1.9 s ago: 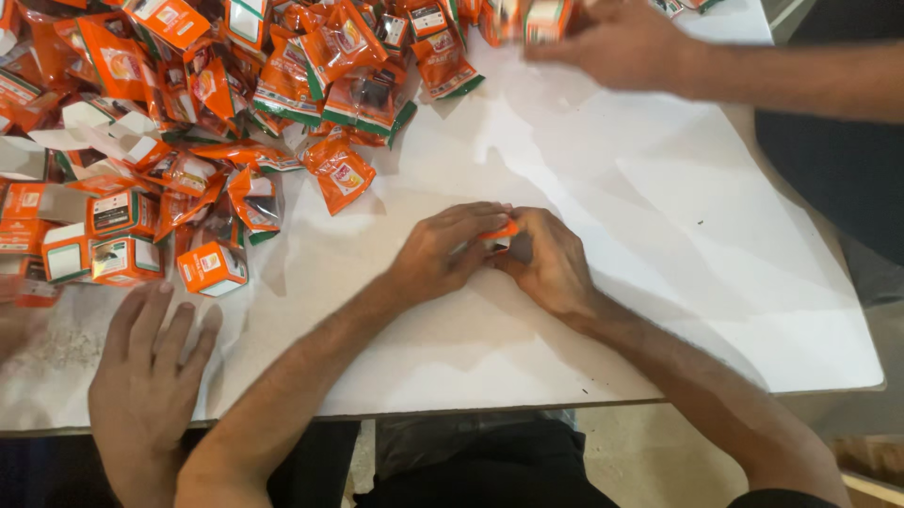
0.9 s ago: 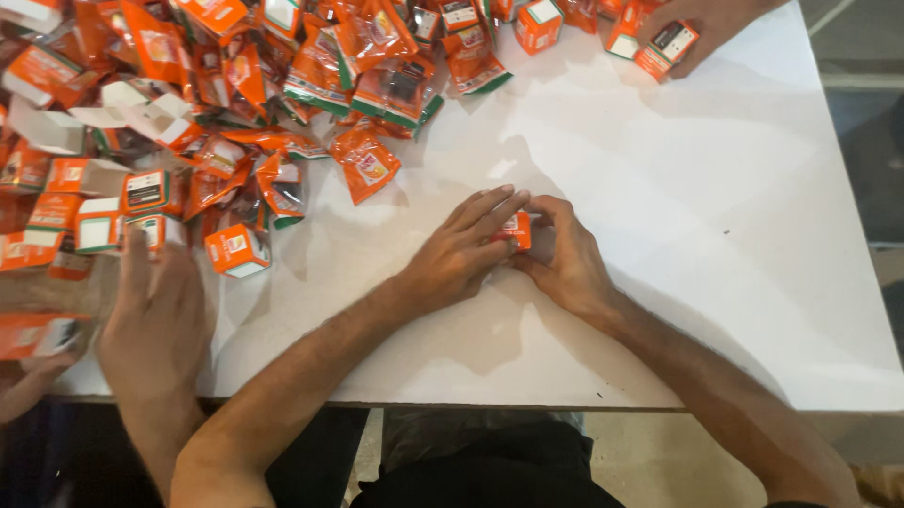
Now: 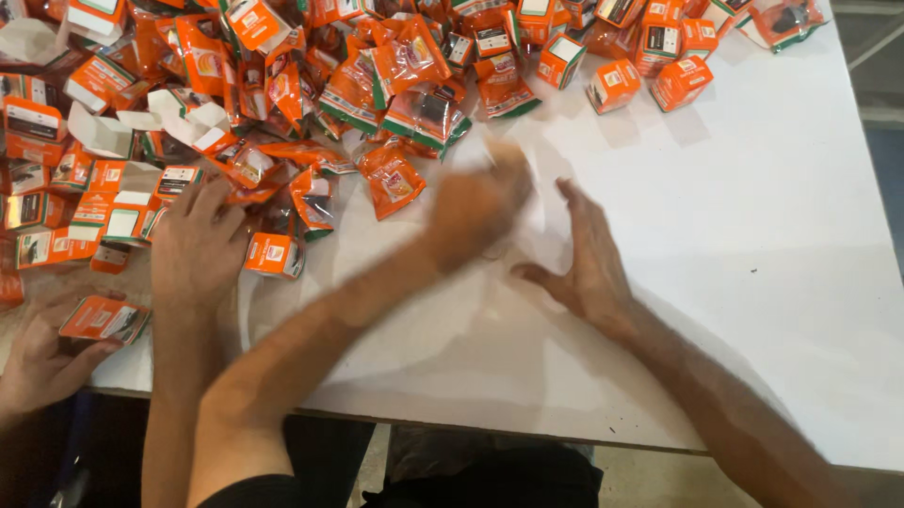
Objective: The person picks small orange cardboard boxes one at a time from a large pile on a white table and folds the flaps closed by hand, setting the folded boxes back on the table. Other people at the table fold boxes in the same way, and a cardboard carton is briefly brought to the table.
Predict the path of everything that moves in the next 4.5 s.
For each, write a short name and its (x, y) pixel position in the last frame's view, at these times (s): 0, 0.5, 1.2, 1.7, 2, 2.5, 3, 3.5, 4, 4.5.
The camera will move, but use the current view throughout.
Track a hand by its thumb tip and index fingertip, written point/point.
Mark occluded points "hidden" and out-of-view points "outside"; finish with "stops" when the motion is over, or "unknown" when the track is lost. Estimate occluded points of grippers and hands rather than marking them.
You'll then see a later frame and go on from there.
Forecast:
small orange cardboard box: (506, 162) (523, 252) (519, 251) (523, 257) (519, 251) (518, 256) (522, 263) (530, 263) (535, 270) (529, 260)
orange plastic pouch: (391, 179) (395, 194) (514, 259) (526, 280) (519, 267) hidden hidden hidden hidden hidden
left hand: (520, 176)/(509, 149) (417, 209)/(391, 168) (499, 275)/(516, 265) (521, 287)/(526, 275) (524, 253)/(527, 241) (505, 250)/(515, 253) (519, 303)/(531, 269) (520, 303)/(524, 288) (519, 299)/(514, 295) (513, 286)/(523, 269)
right hand: (522, 270)/(568, 189) (513, 293)/(529, 243) (519, 298)/(529, 247) (516, 312)/(520, 264) (517, 301)/(542, 243) (528, 303)/(529, 270) (529, 293)/(559, 265) (529, 296)/(557, 263) (534, 299)/(543, 291) (534, 277)/(532, 265)

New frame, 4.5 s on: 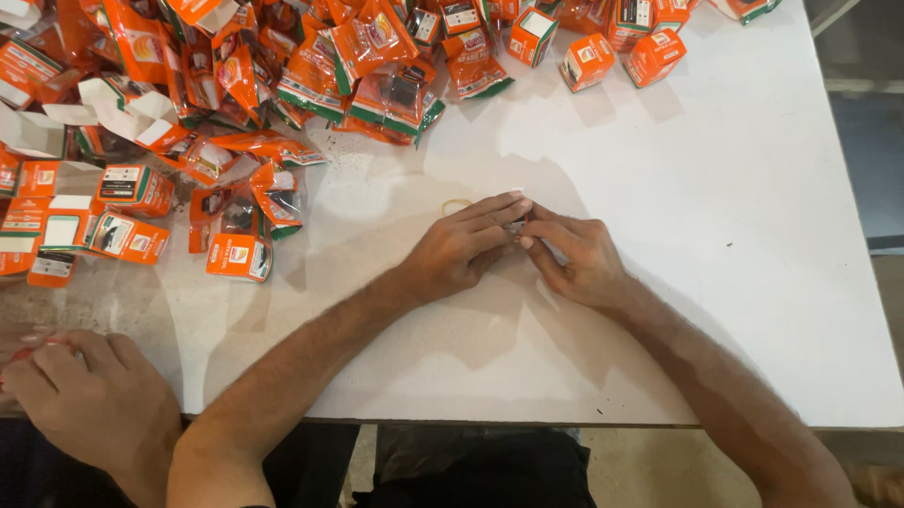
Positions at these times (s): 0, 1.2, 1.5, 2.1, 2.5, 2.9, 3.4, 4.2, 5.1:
small orange cardboard box: (518, 230) (643, 71) stops
small orange cardboard box: hidden hidden (490, 236) (520, 219) (510, 211) (521, 204) (526, 212) (506, 216) (515, 227)
orange plastic pouch: (394, 96) (394, 96) (394, 96) (394, 96) (412, 89) (521, 205) (526, 207) hidden hidden
left hand: (508, 252)/(518, 234) (280, 42)/(294, 46) (474, 209)/(482, 183) (501, 177)/(494, 167) (429, 78)/(425, 46) (512, 232)/(531, 218) (524, 206)/(523, 176) (498, 192)/(512, 201) (507, 241)/(512, 226)
right hand: (528, 242)/(526, 230) (517, 214)/(537, 148) (502, 242)/(503, 190) (500, 251)/(519, 180) (509, 244)/(515, 199) (520, 240)/(523, 200) (514, 240)/(523, 194) (513, 244)/(517, 202) (515, 253)/(532, 211)

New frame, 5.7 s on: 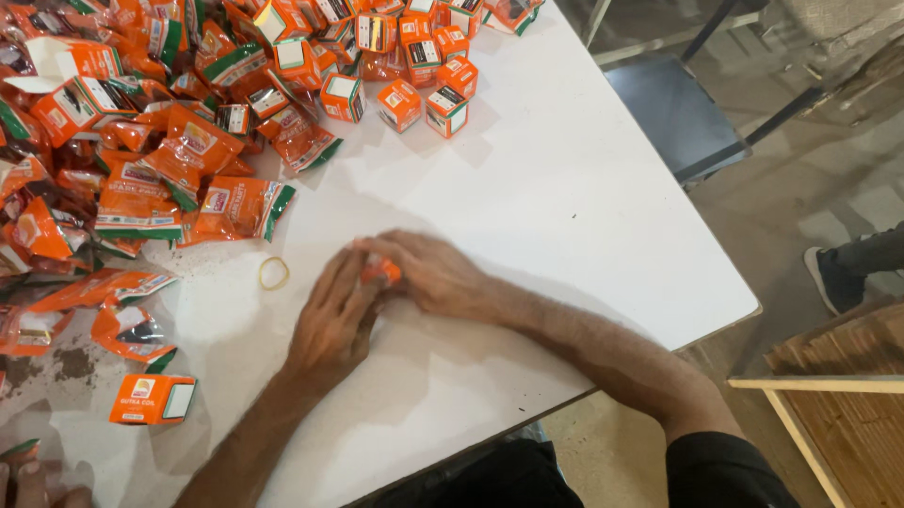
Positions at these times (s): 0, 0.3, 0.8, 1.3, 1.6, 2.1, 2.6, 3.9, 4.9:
small orange cardboard box: (383, 271) (468, 118) stops
small orange cardboard box: hidden hidden hidden (213, 200) (400, 238) (383, 261) (382, 257) (382, 263) (389, 263)
orange plastic pouch: (240, 210) (240, 210) (240, 210) (240, 210) (240, 210) (259, 160) (380, 261) hidden hidden
left hand: (373, 302)/(375, 273) (357, 273)/(339, 239) (146, 152)/(83, 119) (259, 227)/(216, 197) (329, 229)/(323, 203) (279, 188)/(273, 144) (381, 287)/(385, 253) (365, 254)/(371, 247) (380, 301)/(385, 282)
right hand: (396, 278)/(371, 224) (409, 260)/(410, 189) (392, 263)/(371, 205) (394, 281)/(376, 215) (399, 272)/(392, 219) (395, 288)/(379, 239) (397, 292)/(381, 248) (402, 287)/(385, 257) (399, 291)/(390, 237)

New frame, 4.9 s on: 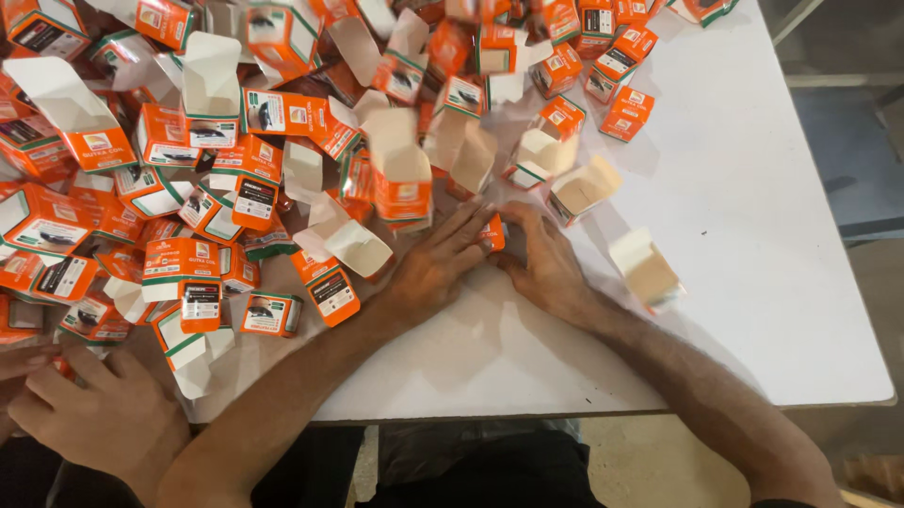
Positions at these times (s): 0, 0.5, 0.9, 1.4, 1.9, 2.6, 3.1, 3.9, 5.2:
small orange cardboard box: (492, 233) (572, 308) (726, 198) (644, 146) (671, 88) stops
small orange cardboard box: (646, 271) (646, 271) (646, 271) (601, 244) (554, 217) (482, 175) (408, 133) (418, 189) hidden
small orange cardboard box: (583, 190) (583, 190) (549, 183) (565, 160) (551, 144) hidden hidden hidden hidden
left hand: (471, 266)/(483, 250) (517, 279)/(515, 233) (612, 240)/(626, 225) (583, 230)/(582, 161) (546, 253)/(539, 193) (419, 149)/(431, 126) (374, 28)/(376, 24) (416, 109)/(389, 86) outside
right hand: (492, 262)/(504, 208) (588, 309)/(596, 282) (724, 208)/(749, 181) (650, 151)/(694, 137) (548, 254)/(573, 181) (534, 27)/(510, 22) (412, 174)/(416, 113) (432, 226)/(435, 176) outside

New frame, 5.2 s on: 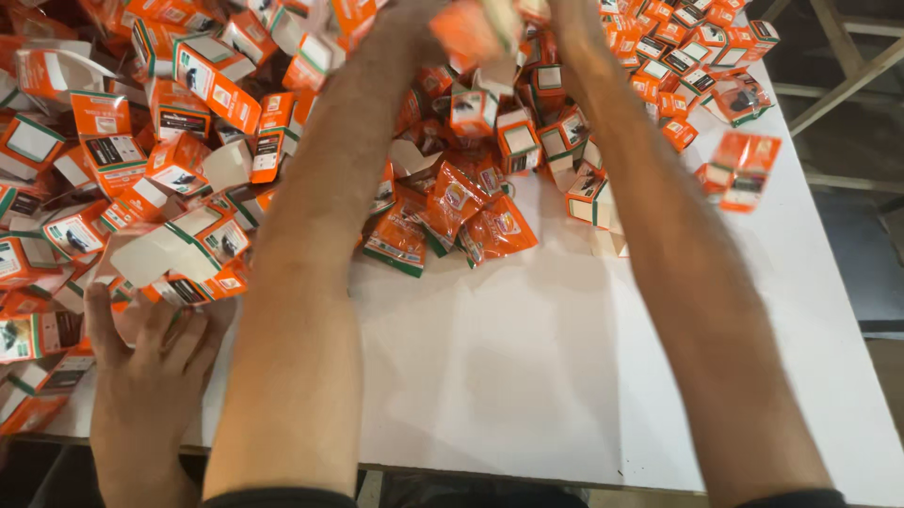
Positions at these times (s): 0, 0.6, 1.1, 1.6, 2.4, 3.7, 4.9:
small orange cardboard box: hidden (552, 243) (561, 61) (510, 278) (552, 329) (529, 317) (542, 324)
orange plastic pouch: hidden hidden (522, 224) (522, 224) (605, 336) (561, 329) hidden
left hand: (460, 57)/(480, 32) (480, 314)/(503, 272) (468, 71)/(490, 39) (474, 121)/(491, 69) (531, 315)/(549, 292) (530, 310)/(527, 292) (540, 350)/(546, 330)
right hand: outside (545, 266)/(565, 230) (562, 67)/(577, 60) (510, 304)/(519, 261) (536, 357)/(542, 319) (534, 348)/(564, 298) (542, 351)/(555, 319)

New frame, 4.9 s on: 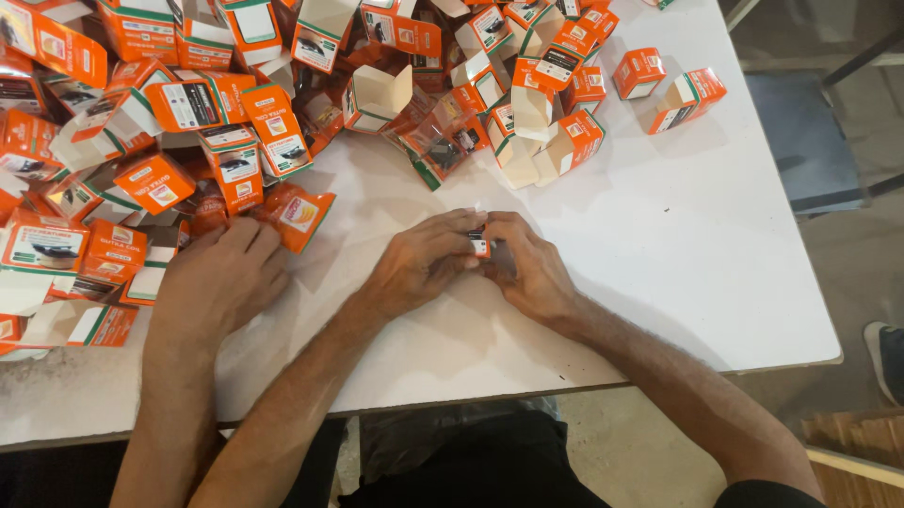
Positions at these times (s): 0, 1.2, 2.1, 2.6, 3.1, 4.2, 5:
small orange cardboard box: (480, 243) (691, 157) stops
small orange cardboard box: (569, 144) (564, 205) (423, 250) (419, 246) (414, 243) (450, 219) (655, 157)
orange plastic pouch: (444, 140) (413, 190) (421, 236) (412, 231) (402, 226) hidden hidden
left hand: (475, 267)/(477, 246) (419, 209)/(420, 178) (413, 213)/(429, 200) unknown
right hand: (483, 269)/(488, 234) (541, 233)/(584, 165) (426, 264)/(429, 234) unknown

